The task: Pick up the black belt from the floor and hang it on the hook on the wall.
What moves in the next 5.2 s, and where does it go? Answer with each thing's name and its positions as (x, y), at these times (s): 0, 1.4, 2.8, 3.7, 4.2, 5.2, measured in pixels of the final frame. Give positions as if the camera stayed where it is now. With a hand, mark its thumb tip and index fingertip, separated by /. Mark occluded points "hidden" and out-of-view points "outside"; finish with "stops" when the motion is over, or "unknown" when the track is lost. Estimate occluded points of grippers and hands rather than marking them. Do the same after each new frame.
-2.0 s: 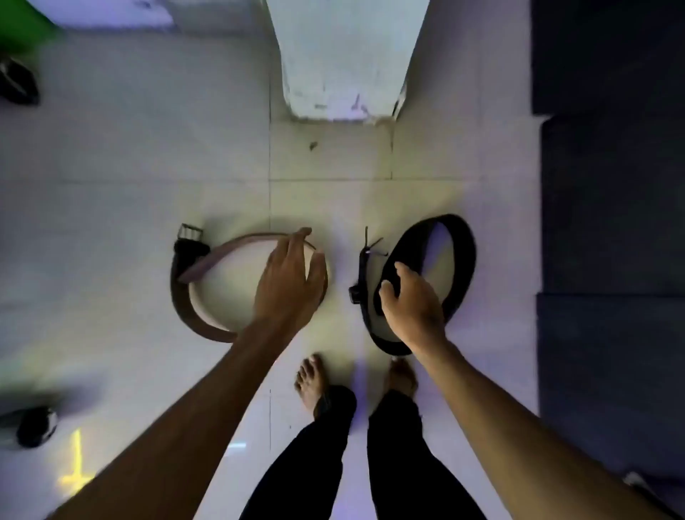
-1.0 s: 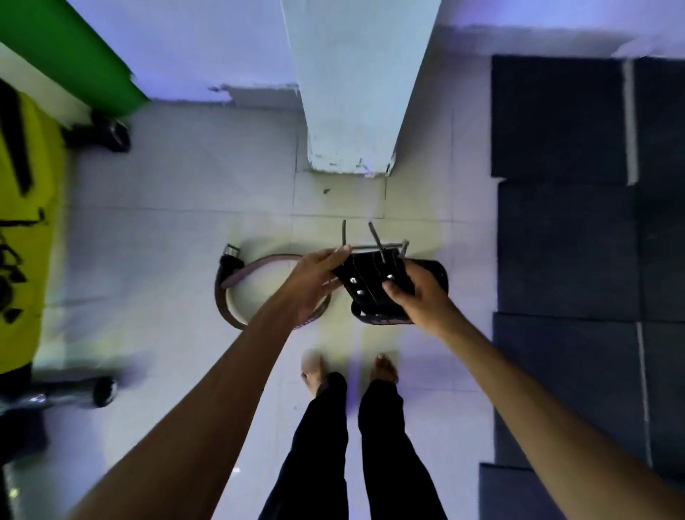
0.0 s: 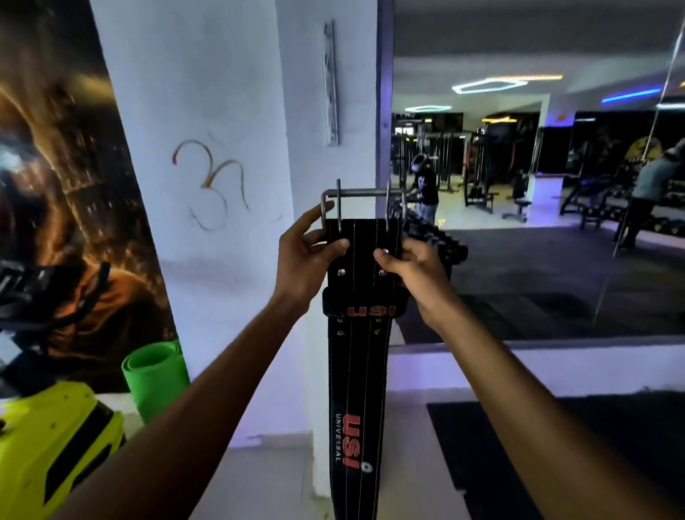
black USI weightlifting belt: (358, 386) (329, 307) (337, 300) (353, 319) (349, 311) (345, 329)
left hand: (344, 246)/(330, 204) (297, 90)/(281, 65) (294, 109)/(300, 107) (347, 375)/(350, 367) (341, 355)/(334, 360) (342, 308)/(341, 304)
right hand: (375, 254)/(373, 244) (342, 253)/(345, 243) (341, 71)/(350, 67) (351, 91)/(357, 80) (350, 82)/(358, 72) (348, 121)/(356, 112)

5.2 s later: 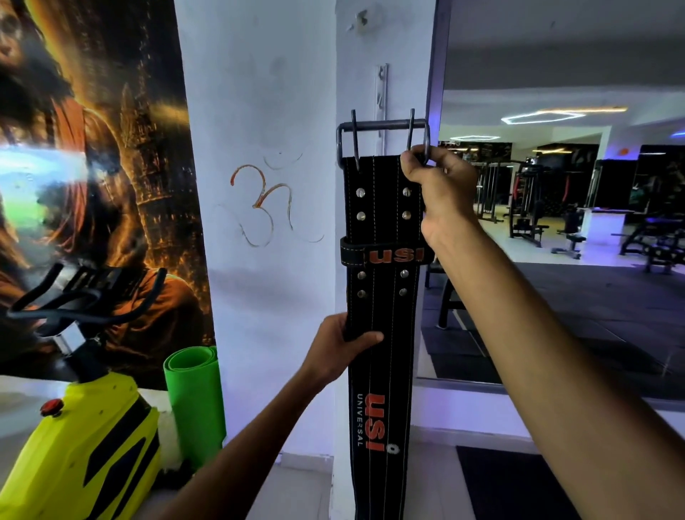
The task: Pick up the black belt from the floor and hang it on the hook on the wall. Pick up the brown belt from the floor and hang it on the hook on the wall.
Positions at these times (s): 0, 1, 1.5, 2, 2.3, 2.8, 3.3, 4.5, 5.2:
black USI weightlifting belt: (381, 359) (396, 361) (434, 364) (428, 338) (390, 304) (368, 259) (373, 250) (383, 226) (383, 226)
left hand: (379, 337)/(378, 333) (338, 254)/(343, 249) (409, 215)/(401, 182) (406, 210)/(401, 200) (379, 198)/(380, 194) (364, 179)/(363, 176) (367, 169)/(359, 161) (315, 360)/(317, 357) outside
right hand: (400, 162)/(407, 153) (416, 172)/(427, 163) (446, 191)/(454, 171) (439, 198)/(441, 193) (408, 195)/(408, 193) (386, 174)/(386, 174) (386, 167)/(386, 167) (362, 376)/(356, 374) outside

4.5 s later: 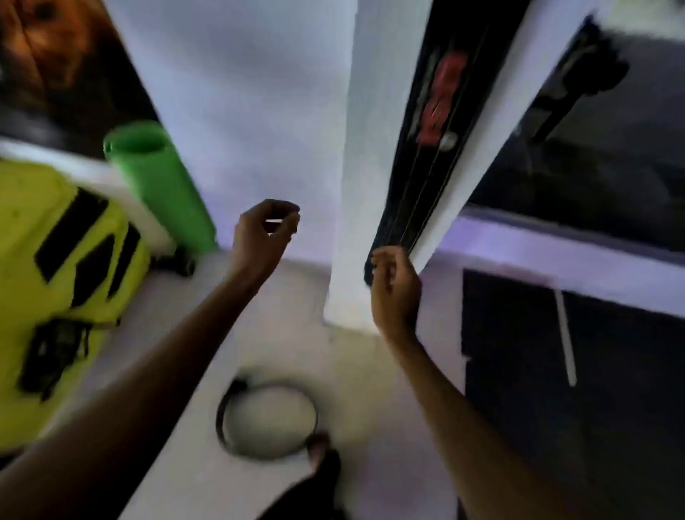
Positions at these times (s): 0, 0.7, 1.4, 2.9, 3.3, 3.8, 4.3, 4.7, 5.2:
brown Rishi Fitness leather belt: (268, 420) (268, 420) (237, 447) (283, 464) (489, 480) hidden (467, 466) hidden outside
left hand: (295, 220)/(299, 215) (197, 481)/(204, 472) (177, 435)/(186, 442) unknown
right hand: (385, 265)/(374, 255) (232, 443)/(237, 450) (211, 467)/(202, 458) unknown

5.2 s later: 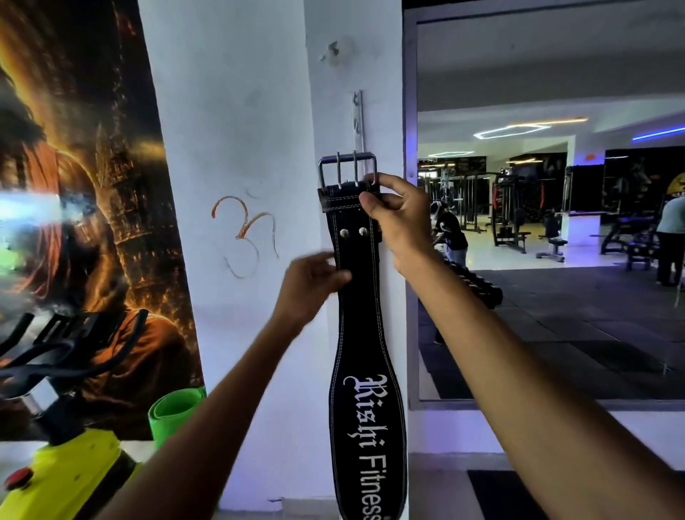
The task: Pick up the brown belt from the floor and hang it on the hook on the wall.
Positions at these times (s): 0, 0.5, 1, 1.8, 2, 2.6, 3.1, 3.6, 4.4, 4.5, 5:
brown Rishi Fitness leather belt: (365, 375) (381, 383) (384, 387) (413, 370) (406, 352) (355, 291) (356, 258) (365, 244) (363, 228) (364, 230) (362, 235)
left hand: (346, 278)/(345, 262) (370, 354)/(372, 349) (379, 404)/(377, 403) (383, 220)/(377, 199) (377, 223)/(363, 199) (349, 211)/(350, 194) (349, 184)/(345, 166) (352, 162)/(345, 146) (354, 141)/(345, 127) (354, 142)/(345, 129) (354, 148)/(341, 131)
right hand: (361, 200)/(369, 181) (378, 215)/(385, 197) (392, 215)/(400, 194) (407, 209)/(421, 189) (396, 213)/(396, 195) (363, 203)/(360, 192) (361, 173)/(362, 166) (360, 150)/(364, 144) (360, 130)/(363, 125) (361, 132)/(363, 128) (361, 134)/(374, 125)

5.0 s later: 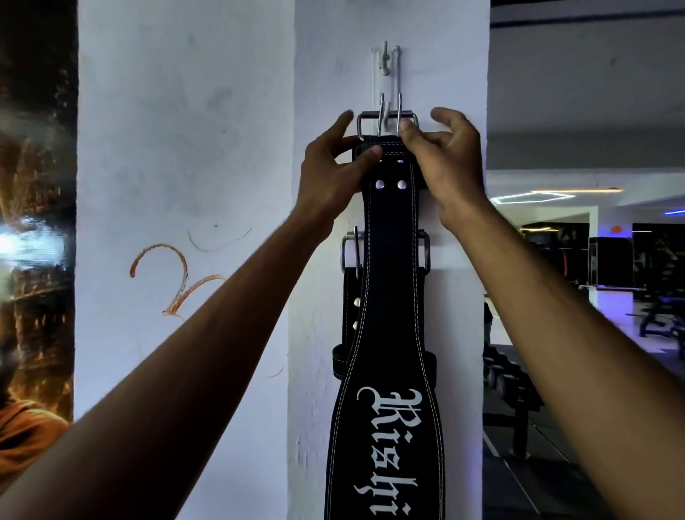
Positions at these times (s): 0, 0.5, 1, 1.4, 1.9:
brown Rishi Fitness leather belt: (387, 370) (388, 370) (383, 375) (382, 380) (373, 421)
left hand: (377, 153)/(349, 119) (379, 126)/(369, 148) (375, 131)/(369, 148) (364, 250)/(360, 252) (329, 312)/(333, 316)
right hand: (399, 120)/(426, 112) (399, 115)/(407, 122) (391, 118)/(406, 128) (417, 242)/(421, 225) (429, 309)/(421, 295)

